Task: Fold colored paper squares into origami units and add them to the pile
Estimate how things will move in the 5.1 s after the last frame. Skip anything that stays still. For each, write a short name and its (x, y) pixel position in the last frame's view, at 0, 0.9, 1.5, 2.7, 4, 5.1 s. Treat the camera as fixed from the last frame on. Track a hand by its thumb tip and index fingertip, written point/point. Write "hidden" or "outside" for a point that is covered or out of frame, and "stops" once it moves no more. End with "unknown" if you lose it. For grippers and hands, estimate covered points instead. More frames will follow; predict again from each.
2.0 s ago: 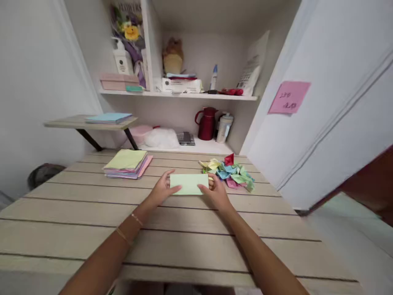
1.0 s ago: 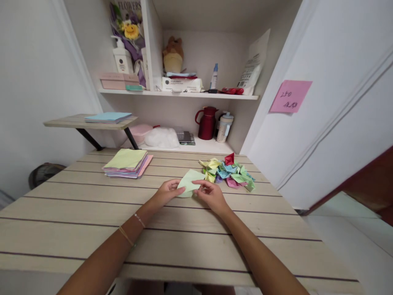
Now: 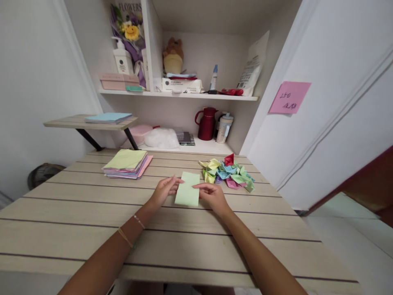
light green origami paper: (188, 189) (193, 182) (193, 184) (189, 184) (190, 188) (187, 200)
left hand: (178, 178)/(183, 183) (188, 199)/(187, 177) (188, 194)/(185, 192) (175, 176)/(181, 175) (187, 196)/(188, 183) (192, 209)/(184, 174)
right hand: (197, 192)/(194, 189) (194, 193)/(199, 186) (195, 190)/(198, 176) (199, 190)/(194, 184) (196, 192)/(197, 185) (189, 200)/(193, 192)

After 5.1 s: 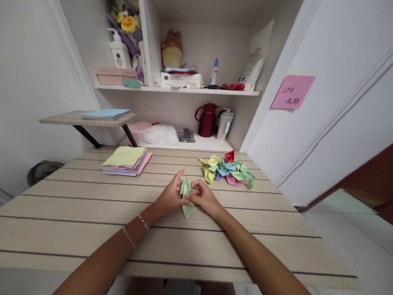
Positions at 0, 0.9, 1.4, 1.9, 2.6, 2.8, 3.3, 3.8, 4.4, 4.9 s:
light green origami paper: (186, 197) (187, 192) (188, 192) (192, 193) (193, 188) (193, 190) (190, 193) (187, 183) (186, 193) (185, 197)
left hand: (192, 205)/(184, 171) (184, 187)/(183, 186) (184, 195)/(187, 178) (187, 193)/(191, 187) (185, 188)/(183, 184) (186, 187)/(183, 182) (186, 187)/(183, 186) (180, 180)/(180, 178) (185, 187)/(183, 184) (185, 188)/(186, 182)
right hand: (188, 197)/(192, 189) (189, 190)/(194, 180) (193, 189)/(188, 179) (195, 190)/(191, 181) (200, 183)/(200, 186) (199, 183)/(201, 177) (197, 182)/(197, 177) (198, 183)/(194, 183) (190, 197)/(193, 195) (192, 199)/(188, 190)

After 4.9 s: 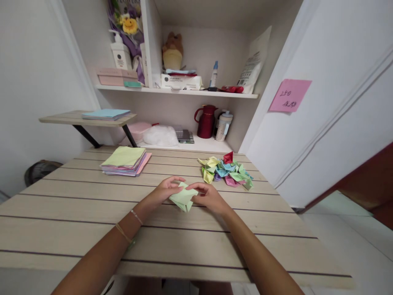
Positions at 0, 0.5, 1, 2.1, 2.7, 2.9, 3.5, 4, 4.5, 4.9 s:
light green origami paper: (184, 197) (192, 191) (193, 191) (192, 185) (189, 183) (191, 186) (194, 191) (190, 199) (186, 194) (186, 193)
left hand: (184, 189)/(185, 182) (188, 201)/(180, 180) (190, 202)/(186, 182) (185, 184)/(180, 184) (187, 189)/(187, 180) (187, 187)/(189, 187) (189, 191)/(193, 197) (188, 198)/(188, 203) (186, 194)/(186, 196) (185, 193)/(186, 194)
right hand: (191, 200)/(187, 191) (195, 186)/(197, 185) (197, 185)/(198, 179) (196, 185)/(197, 176) (194, 188)/(192, 181) (196, 185)/(194, 184) (198, 184)/(194, 182) (191, 194)/(193, 187) (187, 193)/(191, 193) (188, 192)/(186, 190)

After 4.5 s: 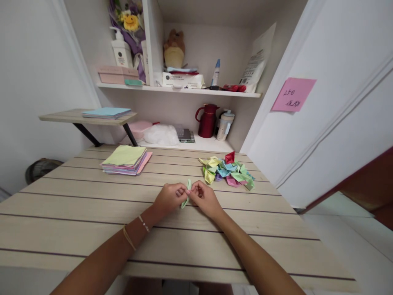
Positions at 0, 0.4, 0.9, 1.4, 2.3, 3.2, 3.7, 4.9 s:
light green origami paper: (187, 194) (187, 193) (191, 190) (191, 187) (191, 196) (193, 182) (191, 181) (189, 186)
left hand: (187, 194)/(186, 196) (186, 193)/(187, 194) (187, 189)/(186, 184) (185, 192)/(185, 187) (188, 189)/(188, 187) (189, 189)/(187, 186) (188, 188)/(188, 185) (186, 186)/(184, 185)
right hand: (188, 193)/(191, 193) (188, 192)/(187, 189) (197, 190)/(190, 181) (196, 191)/(194, 187) (194, 188)/(192, 185) (199, 184)/(195, 185) (195, 190)/(194, 185) (194, 189)/(192, 181)

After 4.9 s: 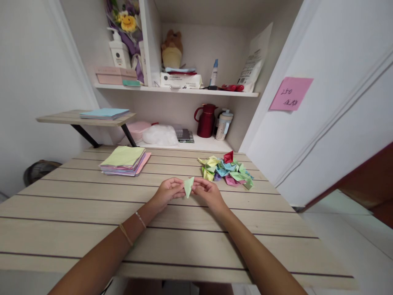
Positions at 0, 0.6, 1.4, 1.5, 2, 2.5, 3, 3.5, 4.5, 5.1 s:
left hand: (185, 186)/(183, 185) (191, 194)/(193, 193) (188, 194)/(193, 191) (188, 195)/(193, 190) (186, 196)/(195, 190) (185, 193)/(190, 188) (183, 184)/(183, 185) (189, 191)/(189, 185) (189, 190)/(189, 187) (189, 191)/(187, 193)
right hand: (193, 189)/(191, 181) (196, 193)/(188, 187) (192, 192)/(190, 189) (191, 193)/(190, 190) (193, 194)/(191, 192) (192, 194)/(190, 195) (193, 191)/(191, 192) (194, 187)/(192, 189) (195, 190)/(194, 189) (196, 188)/(196, 190)

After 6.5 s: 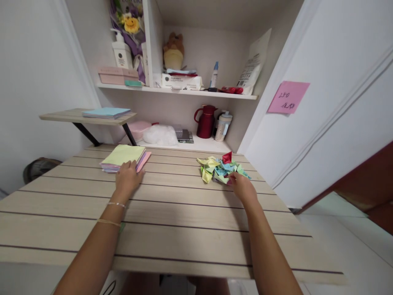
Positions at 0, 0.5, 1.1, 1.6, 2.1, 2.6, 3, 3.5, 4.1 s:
yellow paper square: (125, 154) (125, 154) (136, 153) (187, 171) (190, 174) (187, 174) (181, 174) (181, 176) (183, 177)
right hand: (232, 179)/(227, 179) (232, 175)/(233, 171) (224, 172)/(228, 165) (201, 190)/(206, 165) (199, 187)/(197, 180) (196, 182)/(198, 176) (192, 189)/(197, 168) (193, 193)/(187, 185) (191, 189)/(195, 178)

